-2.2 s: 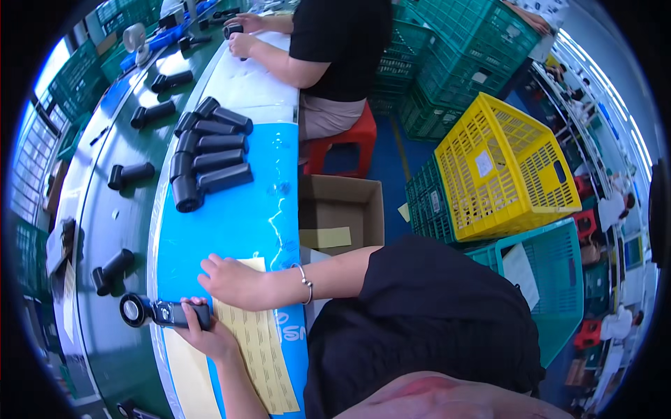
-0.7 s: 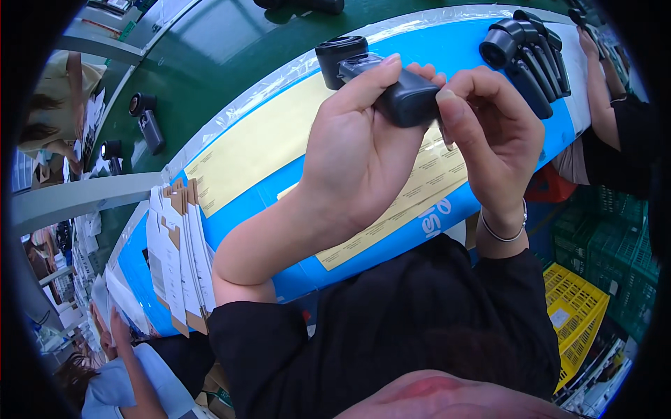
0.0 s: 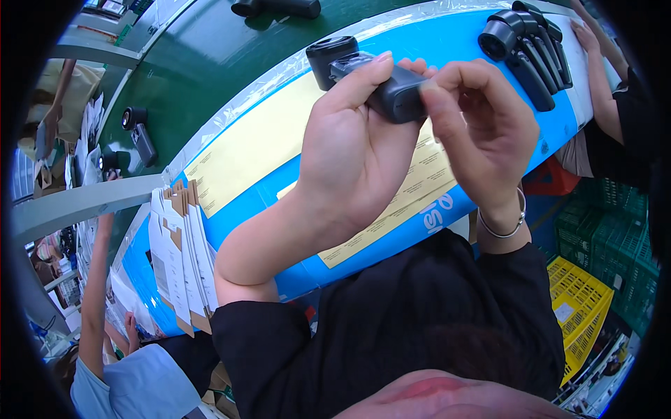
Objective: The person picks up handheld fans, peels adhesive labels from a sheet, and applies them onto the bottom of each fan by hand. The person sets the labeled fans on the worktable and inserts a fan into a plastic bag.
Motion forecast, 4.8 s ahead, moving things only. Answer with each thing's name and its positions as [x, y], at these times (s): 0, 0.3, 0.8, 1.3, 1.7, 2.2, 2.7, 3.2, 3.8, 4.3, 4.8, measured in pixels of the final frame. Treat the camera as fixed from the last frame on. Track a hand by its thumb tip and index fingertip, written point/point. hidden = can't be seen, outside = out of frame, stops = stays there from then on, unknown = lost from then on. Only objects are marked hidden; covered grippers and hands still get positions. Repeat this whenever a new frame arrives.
black handheld fan: [369, 78] [292, 22] [196, 33] [152, 119] stops
black handheld fan: [278, 7] [278, 7] [278, 7] [316, 8] [391, 65] [389, 62] [424, 54] [448, 91] [445, 93] [380, 40] [204, 26]
clear adhesive label: [411, 103] [314, 43] hidden hidden hidden hidden hidden hidden hidden hidden hidden
clear adhesive label: hidden hidden hidden hidden hidden [437, 119] [500, 86] [471, 105] [466, 102] [399, 58] hidden
left hand: [372, 52]/[397, 59] [281, 14]/[297, 15] [239, 13]/[219, 11] [330, 11]/[327, 7] [433, 113]/[408, 77] [430, 113]/[405, 75] [431, 43]/[448, 47] [423, 44]/[455, 60] [427, 44]/[441, 56] [370, 15]/[376, 16] [238, 12]/[205, 23]
right hand: [425, 97]/[430, 79] [446, 57]/[479, 22] [471, 89]/[494, 60] [468, 118]/[471, 106] [450, 129]/[452, 126] [451, 130]/[452, 123] [521, 89]/[509, 79] [504, 106]/[501, 88] [497, 100]/[495, 83] [478, 61]/[505, 35] [494, 101]/[510, 81]

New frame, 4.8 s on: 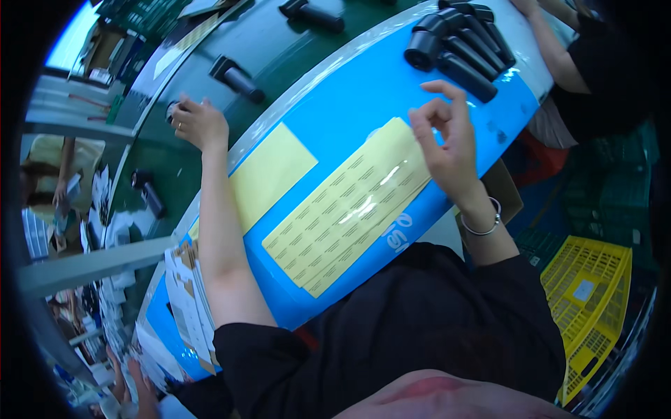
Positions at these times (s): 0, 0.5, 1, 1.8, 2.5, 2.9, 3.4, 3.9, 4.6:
black handheld fan: [178, 111] [156, 208] stops
black handheld fan: [237, 79] [276, 70] [336, 113] [338, 112] [335, 120] [332, 120] hidden hidden hidden
clear adhesive label: hidden hidden hidden hidden [399, 163] [402, 159] [388, 138] [380, 144] [377, 145]
left hand: [203, 93]/[180, 105] [279, 77]/[289, 73] [359, 131]/[354, 122] stops
right hand: [411, 116]/[422, 90] [405, 136]/[407, 125] [406, 159]/[404, 155] [404, 163]/[401, 159] [405, 162]/[402, 154] [412, 156]/[414, 150] [414, 126]/[406, 115] [403, 135]/[399, 121] [389, 137]/[391, 117]

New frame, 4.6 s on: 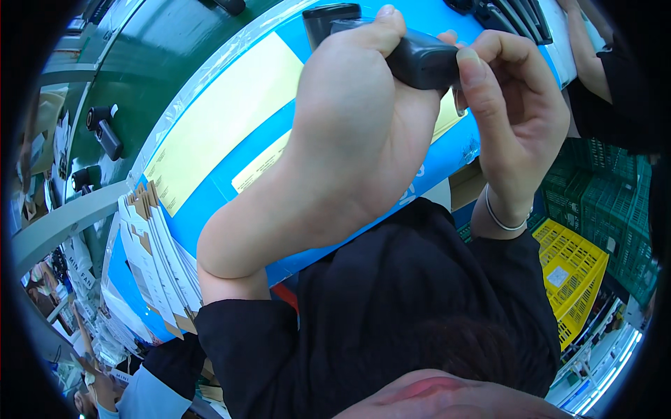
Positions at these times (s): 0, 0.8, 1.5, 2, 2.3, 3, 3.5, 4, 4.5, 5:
black handheld fan: hidden [143, 36] [90, 166] stops
black handheld fan: [229, 4] [229, 4] outside [391, 13] [417, 30] [461, 21] [434, 39] [424, 41] [410, 47] outside
clear adhesive label: hidden hidden hidden hidden [426, 111] [494, 64] [484, 65] [475, 66] [463, 60] hidden
right hand: [461, 63]/[464, 40] [476, 64]/[485, 46] [443, 107]/[443, 100] [440, 115]/[439, 112] [431, 118]/[435, 111] [523, 66]/[518, 45] [509, 67]/[510, 46] [504, 66]/[507, 47] [454, 55]/[492, 26] [445, 64]/[468, 38]

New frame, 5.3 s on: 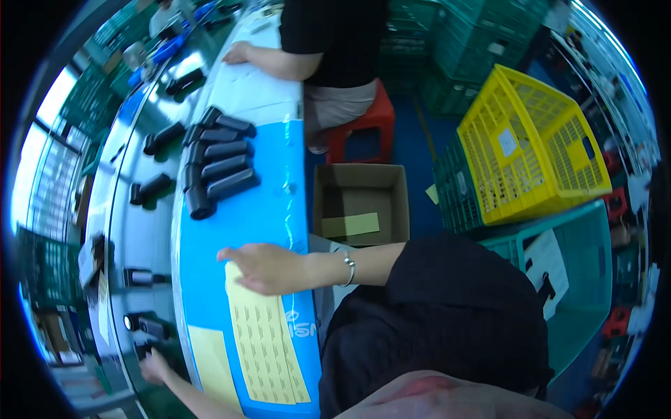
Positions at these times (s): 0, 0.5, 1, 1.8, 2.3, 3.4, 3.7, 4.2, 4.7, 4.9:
black handheld fan: [146, 351] [122, 345] [224, 307] [203, 323] [206, 322] [172, 362] [178, 372] [179, 376] [178, 369] [168, 318]
clear adhesive label: hidden hidden hidden hidden [236, 285] [202, 319] [204, 321] [201, 321] [198, 302] hidden
left hand: [154, 331]/[146, 336] [127, 342]/[135, 328] [227, 305]/[218, 294] [219, 305]/[214, 301] [222, 303]/[218, 298] [165, 315]/[175, 299] [173, 322]/[181, 306] [180, 325]/[185, 312] [175, 310]/[179, 301] [150, 303]/[151, 298]
right hand: [240, 280]/[226, 257] [241, 291]/[223, 264] [245, 278]/[227, 253] [238, 275]/[236, 273] [235, 278]/[234, 277] [198, 309]/[193, 302] [201, 313]/[193, 303] [195, 315]/[188, 306] [190, 310]/[177, 284] [187, 290]/[173, 265]

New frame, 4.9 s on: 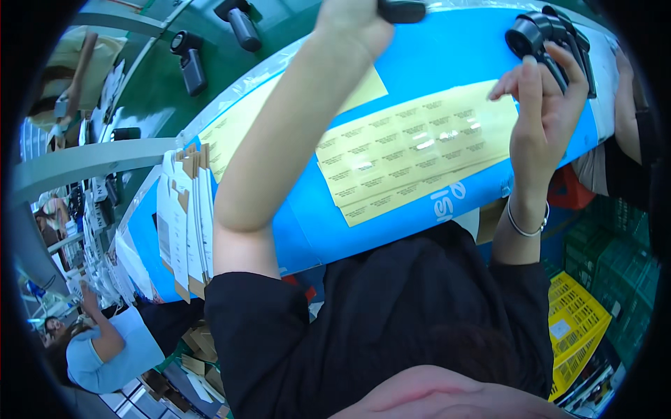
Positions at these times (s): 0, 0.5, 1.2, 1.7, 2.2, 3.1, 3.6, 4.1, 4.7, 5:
black handheld fan: [396, 10] [213, 50] stops
black handheld fan: [238, 23] [219, 20] [432, 62] [433, 59] [426, 62] [493, 97] [487, 90] [467, 78] outside [270, 3]
black handheld fan: [260, 8] [260, 8] [260, 8] [260, 8] [260, 8] [260, 8] [260, 8] [260, 8] [260, 8] [238, 13]
clear adhesive label: hidden hidden hidden hidden [458, 115] [510, 118] [513, 113] [504, 94] hidden hidden
left hand: outside [238, 27]/[211, 26] [435, 63]/[437, 62] [441, 75]/[432, 67] [434, 69]/[424, 64] [474, 51]/[487, 63] [473, 57]/[484, 66] [464, 48]/[476, 56] outside [240, 25]/[225, 29]
right hand: [519, 66]/[533, 41] [509, 104]/[515, 88] [468, 111]/[468, 107] [468, 111]/[466, 109] [474, 108]/[476, 106] [541, 121]/[541, 102] [539, 116]/[538, 98] [503, 93]/[530, 70] [510, 97]/[529, 79] [491, 119]/[492, 111]

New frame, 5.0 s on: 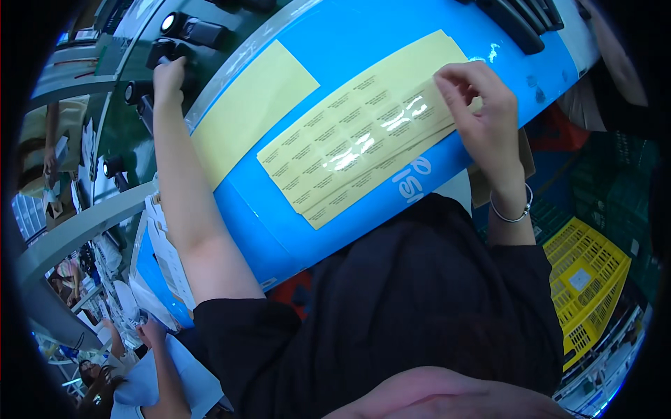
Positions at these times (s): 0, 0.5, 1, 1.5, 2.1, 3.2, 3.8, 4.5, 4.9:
black handheld fan: [163, 54] [342, 51] [344, 49] [403, 44] [387, 62] outside [176, 36] stops
black handheld fan: [244, 2] [244, 2] [244, 2] [244, 2] [244, 2] [244, 2] [165, 63] [351, 45] [363, 43]
clear adhesive label: hidden [413, 96] [422, 90] [449, 68] [442, 72] hidden hidden hidden hidden
left hand: [182, 55]/[171, 62] [347, 36]/[349, 31] [370, 45]/[367, 38] [379, 11]/[413, 23] [377, 32]/[410, 38] outside [184, 72]/[159, 78] [403, 91]/[384, 48] [413, 102]/[394, 63]
right hand: [443, 80]/[443, 71] [423, 90]/[427, 89] [439, 77]/[439, 72] [496, 63]/[482, 41] [481, 72]/[475, 45] [480, 30]/[485, 5] [442, 80]/[445, 58] [436, 111]/[436, 104] [438, 112]/[436, 106]

